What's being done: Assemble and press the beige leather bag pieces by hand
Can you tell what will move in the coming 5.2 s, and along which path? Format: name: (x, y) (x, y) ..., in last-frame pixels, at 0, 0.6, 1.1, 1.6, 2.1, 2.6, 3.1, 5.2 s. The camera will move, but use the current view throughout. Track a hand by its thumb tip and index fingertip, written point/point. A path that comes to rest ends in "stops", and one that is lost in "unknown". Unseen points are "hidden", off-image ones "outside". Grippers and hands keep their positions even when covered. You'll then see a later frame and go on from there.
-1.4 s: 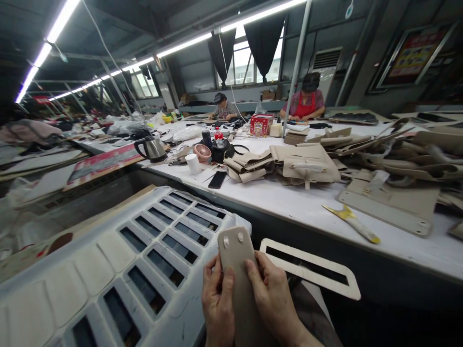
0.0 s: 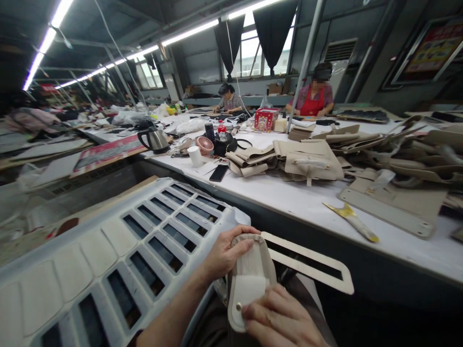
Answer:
beige leather bag with studded base: (250, 291) (248, 293) (248, 286) (245, 286) (243, 288) (237, 277) (233, 279) (215, 312)
left hand: (251, 239)/(257, 235) (207, 229)/(243, 225) (232, 230)/(240, 226) (222, 228)/(236, 225) (228, 228)/(233, 227) (222, 225)/(234, 224) (227, 229)/(234, 227) (202, 324)/(193, 286)
right hand: (253, 344)/(246, 343) (258, 274)/(262, 281) (271, 301)/(268, 307) (257, 274)/(262, 288) (252, 272)/(257, 285) (249, 260)/(247, 236) (244, 258)/(243, 233) (228, 285)/(232, 253)

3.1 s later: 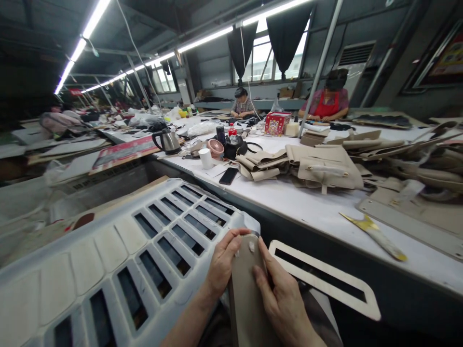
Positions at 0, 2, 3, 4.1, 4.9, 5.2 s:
beige leather bag with studded base: (248, 291) (230, 326) (257, 306) (247, 306) (246, 310) (245, 316)
left hand: (241, 236)/(248, 234) (216, 338)/(206, 295) (243, 282)/(245, 267) (239, 297)/(248, 250) (257, 255)/(265, 252) (259, 257)/(267, 255)
right hand: (259, 269)/(258, 241) (247, 299)/(247, 262) (269, 292)/(260, 280) (265, 306)/(251, 298) (254, 319)/(241, 303) (254, 335)/(249, 333)

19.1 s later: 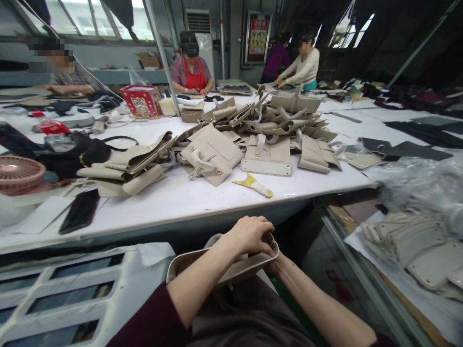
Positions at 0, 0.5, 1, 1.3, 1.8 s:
cream slotted oblong frame: (224, 272) (237, 262) (237, 262) (237, 261) (221, 260)
beige leather bag with wrapped handle: (223, 280) (235, 271) (235, 271) (235, 272) (221, 275)
left hand: (273, 255)/(274, 234) (268, 244)/(274, 245) (269, 241)/(269, 245) (267, 241)/(271, 234) (216, 227)/(215, 214)

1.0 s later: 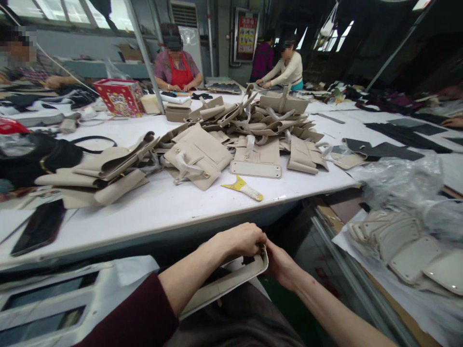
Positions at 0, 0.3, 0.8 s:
cream slotted oblong frame: (226, 275) (226, 274) (208, 275)
beige leather bag with wrapped handle: (224, 285) (224, 287) (208, 293)
left hand: (260, 250)/(260, 253) (257, 250)/(262, 242) (202, 240)/(202, 224)
right hand: (261, 236)/(255, 251) (255, 253)/(263, 263) (261, 247)/(265, 258)

